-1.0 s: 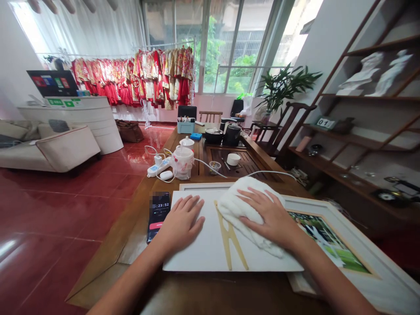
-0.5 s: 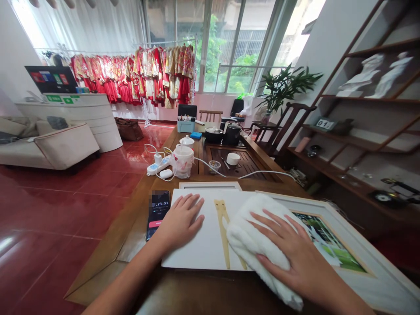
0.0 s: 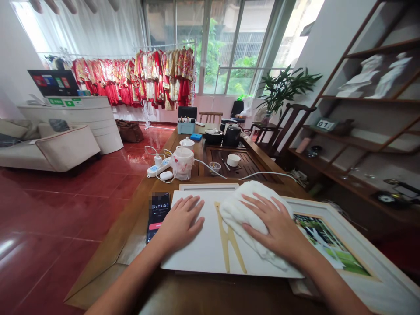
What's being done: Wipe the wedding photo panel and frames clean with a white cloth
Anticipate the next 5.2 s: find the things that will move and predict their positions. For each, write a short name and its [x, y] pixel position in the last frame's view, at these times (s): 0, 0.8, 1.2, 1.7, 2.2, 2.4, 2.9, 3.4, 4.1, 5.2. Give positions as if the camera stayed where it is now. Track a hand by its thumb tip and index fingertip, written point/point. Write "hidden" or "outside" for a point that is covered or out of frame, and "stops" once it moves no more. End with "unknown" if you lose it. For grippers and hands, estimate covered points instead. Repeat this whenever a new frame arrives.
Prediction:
white cloth: [257, 220] [252, 214] [262, 240] [257, 221] [260, 229] [253, 213] [262, 242] [243, 209] [239, 214] [235, 225]
right hand: [245, 226]/[238, 203] [241, 221]/[234, 198] [255, 251]/[242, 221] [247, 228]/[238, 204] [250, 236]/[240, 209] [242, 217]/[236, 195] [257, 256]/[244, 225] [233, 223]/[225, 195] [232, 231]/[218, 203] [230, 245]/[213, 216]

